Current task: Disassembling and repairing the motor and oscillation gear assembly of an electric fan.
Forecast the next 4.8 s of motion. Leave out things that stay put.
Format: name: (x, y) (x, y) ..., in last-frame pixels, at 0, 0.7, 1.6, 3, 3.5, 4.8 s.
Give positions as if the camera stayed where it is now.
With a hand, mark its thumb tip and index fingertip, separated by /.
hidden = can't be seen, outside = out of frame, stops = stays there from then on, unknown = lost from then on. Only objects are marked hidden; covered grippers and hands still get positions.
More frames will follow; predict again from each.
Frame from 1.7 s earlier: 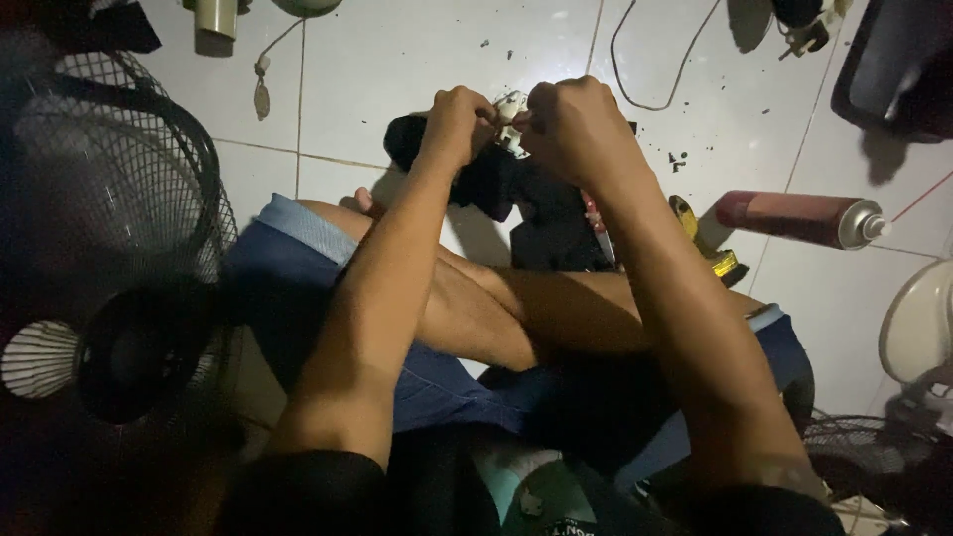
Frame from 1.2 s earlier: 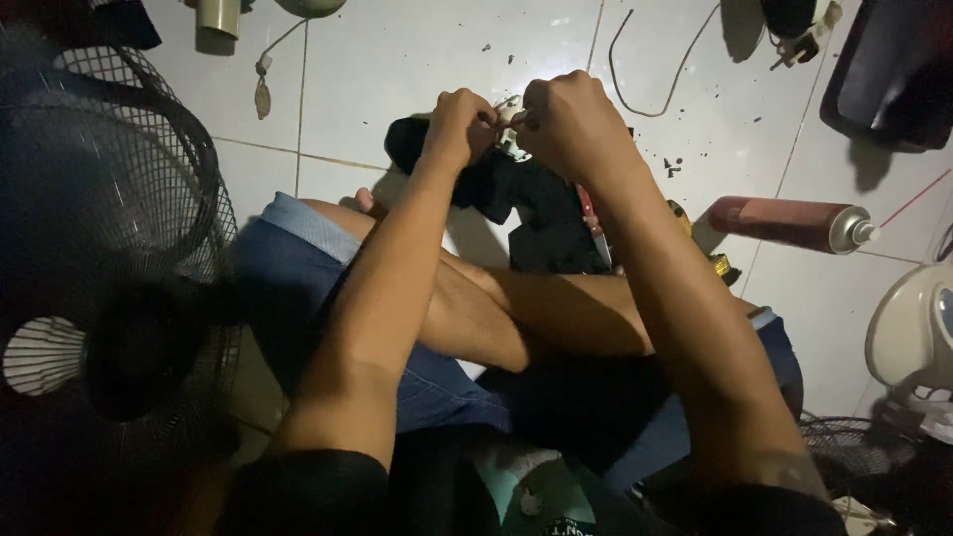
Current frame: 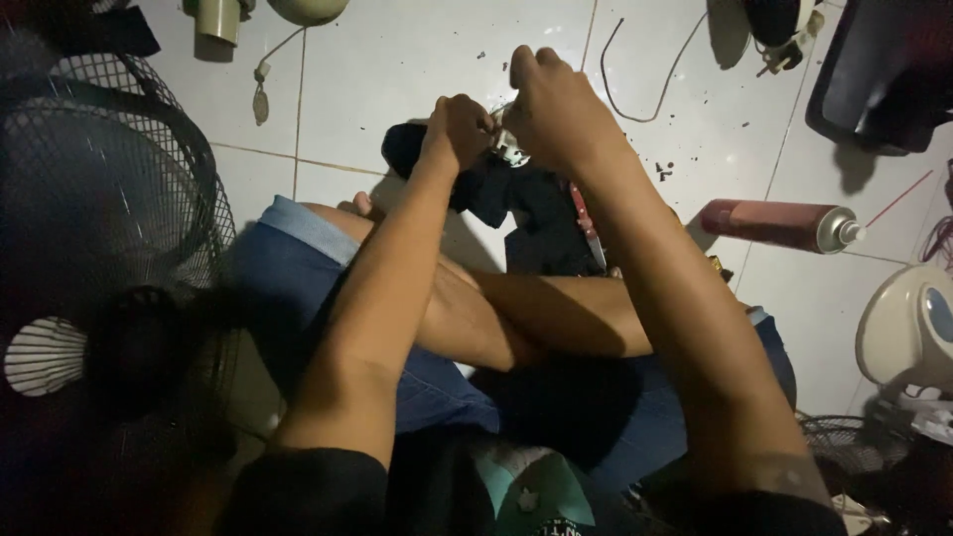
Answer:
left hand: (486, 135)/(489, 133) (490, 124)/(481, 137) (500, 121)/(493, 133) (498, 118)/(486, 134) (491, 126)/(494, 139) (501, 82)/(511, 74)
right hand: (521, 109)/(524, 80) (484, 108)/(512, 75) (514, 121)/(512, 94) (492, 113)/(520, 90) (515, 123)/(517, 121) (643, 182)/(652, 170)

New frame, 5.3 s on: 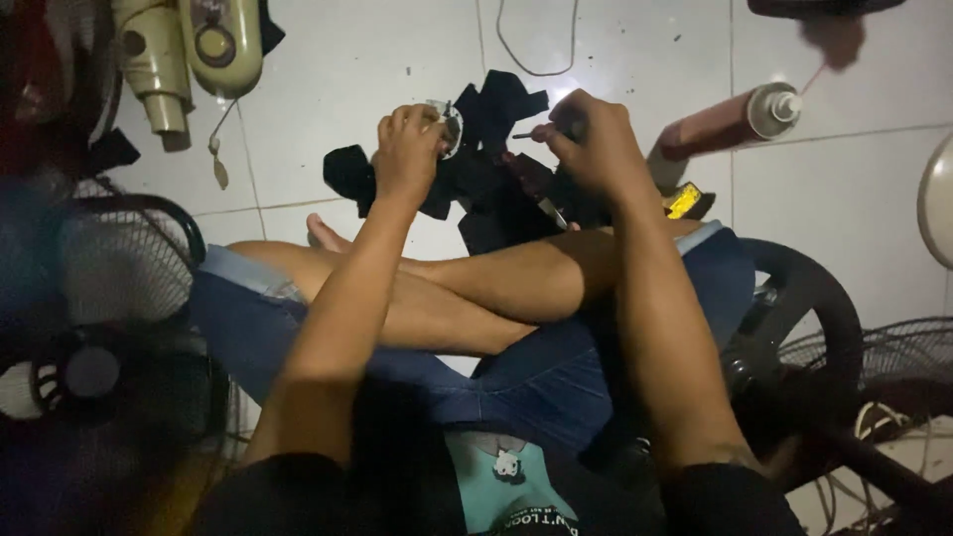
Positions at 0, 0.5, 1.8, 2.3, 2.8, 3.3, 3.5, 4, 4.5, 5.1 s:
red-handled screwdriver: (543, 134) (546, 139) (548, 143) (534, 137) (447, 144) (441, 146) (441, 144) (439, 142) (439, 136) hidden
left hand: (439, 142)/(440, 136) (439, 140)/(442, 138) (441, 147)/(442, 135) (415, 170)/(419, 123) (426, 143)/(436, 123) (433, 138)/(447, 118) (434, 137)/(445, 119) (433, 134)/(444, 119) (432, 131)/(444, 118) (427, 117)/(437, 124)
right hand: (538, 136)/(555, 124) (545, 146)/(555, 126) (544, 145)/(556, 131) (539, 140)/(546, 125) (459, 155)/(452, 137) (450, 152)/(446, 139) (456, 154)/(449, 136) (447, 151)/(438, 130) (437, 138)/(451, 125) (433, 129)/(431, 100)

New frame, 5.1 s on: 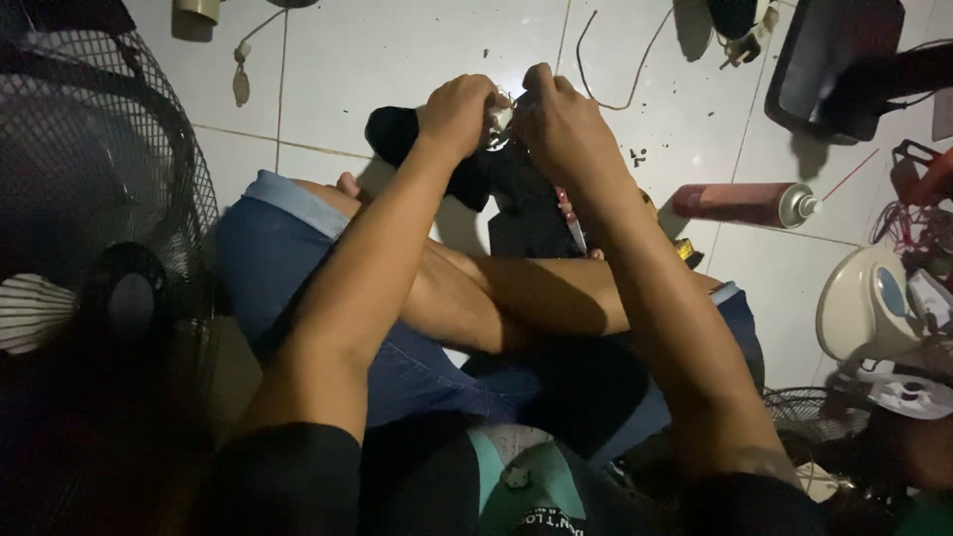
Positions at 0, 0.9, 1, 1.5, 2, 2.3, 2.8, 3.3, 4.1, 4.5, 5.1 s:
left hand: (493, 103)/(498, 113) (488, 107)/(493, 104) (492, 112)/(504, 115) (493, 117)/(499, 113) (496, 115)/(494, 118) (503, 113)/(501, 116) (504, 117)/(503, 116) (507, 114)/(504, 114) (495, 116)/(500, 112) (493, 116)/(500, 115) (502, 133)/(488, 89)
right hand: (521, 117)/(535, 90) (526, 123)/(537, 83) (526, 122)/(548, 97) (534, 128)/(539, 110) (528, 130)/(532, 99) (524, 127)/(529, 110) (532, 130)/(540, 112) (526, 134)/(537, 109) (523, 129)/(525, 94) (530, 118)/(539, 93) (620, 146)/(649, 142)

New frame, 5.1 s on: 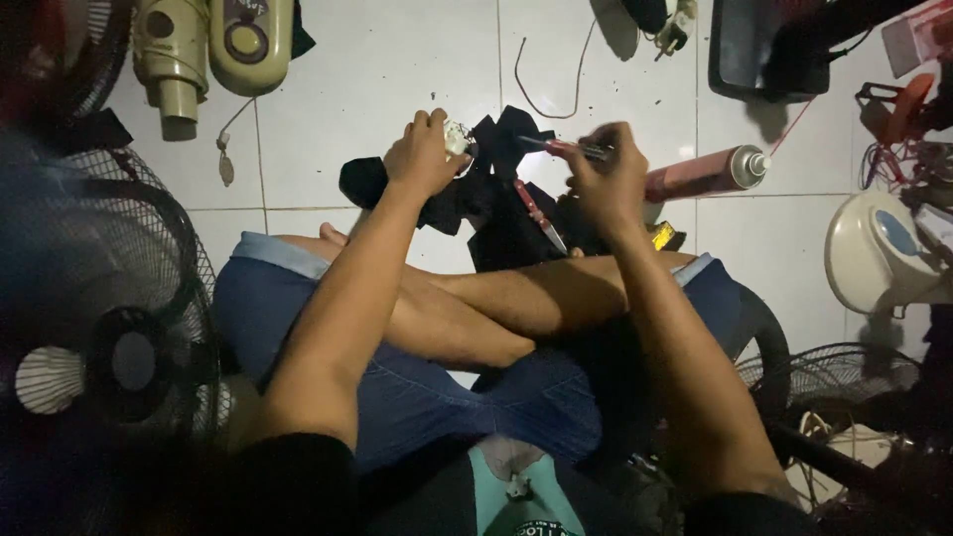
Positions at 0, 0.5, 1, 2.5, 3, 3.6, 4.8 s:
white and silver fan motor assembly: (453, 146) (449, 157) (441, 156) (453, 170) (447, 173) stops
red-handled screwdriver: (566, 147) (559, 166) (559, 159) stops
left hand: (462, 158)/(441, 122) (444, 160)/(454, 127) (420, 103)/(420, 97) (457, 152)/(457, 157) (449, 168)/(451, 155) (459, 159)/(457, 160) (447, 153)/(449, 155)
right hand: (564, 146)/(591, 136) (551, 166)/(572, 159) (560, 159)/(577, 157) stops

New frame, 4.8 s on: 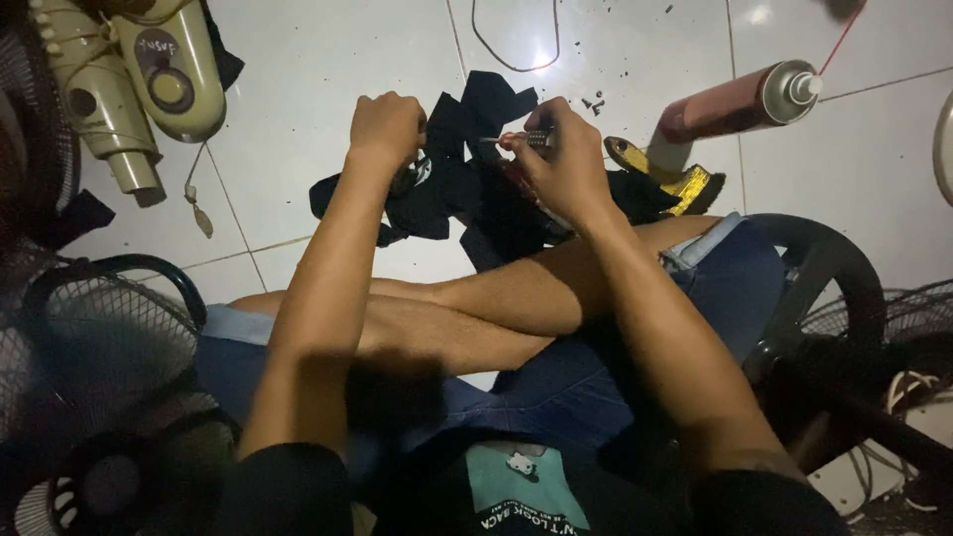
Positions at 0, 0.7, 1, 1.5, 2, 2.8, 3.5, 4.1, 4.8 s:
white and silver fan motor assembly: (414, 165) (405, 152) (402, 150) (406, 147) (411, 150) (417, 149) (415, 151) (411, 159) (421, 146)
red-handled screwdriver: (515, 140) (510, 138) (486, 144) (438, 141) (435, 147) (421, 135) hidden hidden hidden
left hand: (411, 140)/(414, 140) (398, 181)/(394, 155) (408, 179)/(405, 143) (412, 180)/(417, 157) (417, 184)/(420, 156) (407, 166)/(406, 131) (415, 166)/(402, 137) (408, 151)/(420, 133) (407, 151)/(409, 128)
right hand: (513, 139)/(531, 127) (496, 149)/(513, 130) (482, 159)/(490, 141) (451, 154)/(443, 132) (441, 161)/(437, 141) (424, 130)/(431, 117) (423, 125)/(428, 122) (394, 128)/(406, 110) (420, 132)/(414, 104)

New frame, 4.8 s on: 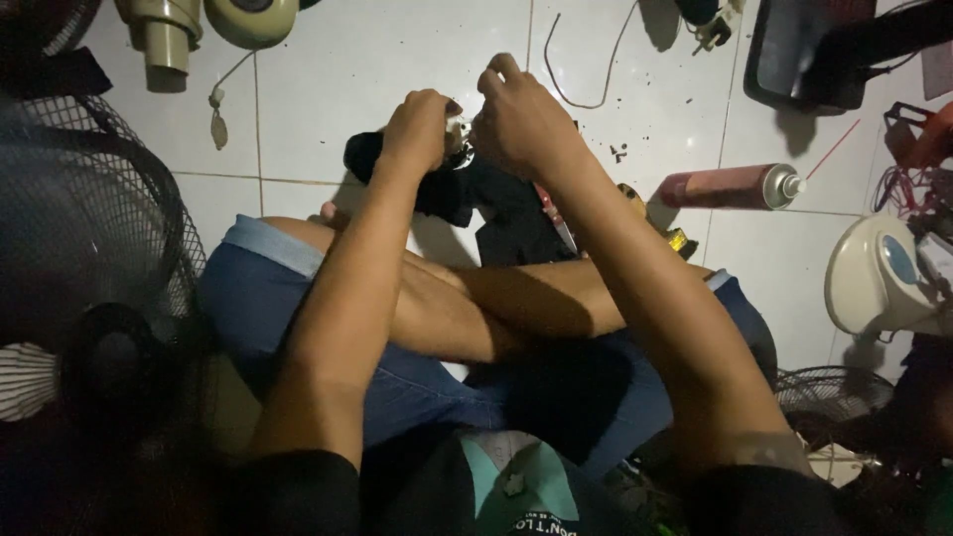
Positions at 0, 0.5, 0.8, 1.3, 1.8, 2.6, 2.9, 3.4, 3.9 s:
right hand: (486, 121)/(488, 95) (490, 125)/(473, 78) (449, 100)/(469, 77) (484, 125)/(474, 104) (479, 124)/(486, 115) (484, 122)/(486, 112) (470, 127)/(486, 90) (472, 108)/(483, 75) (458, 108)/(472, 74)

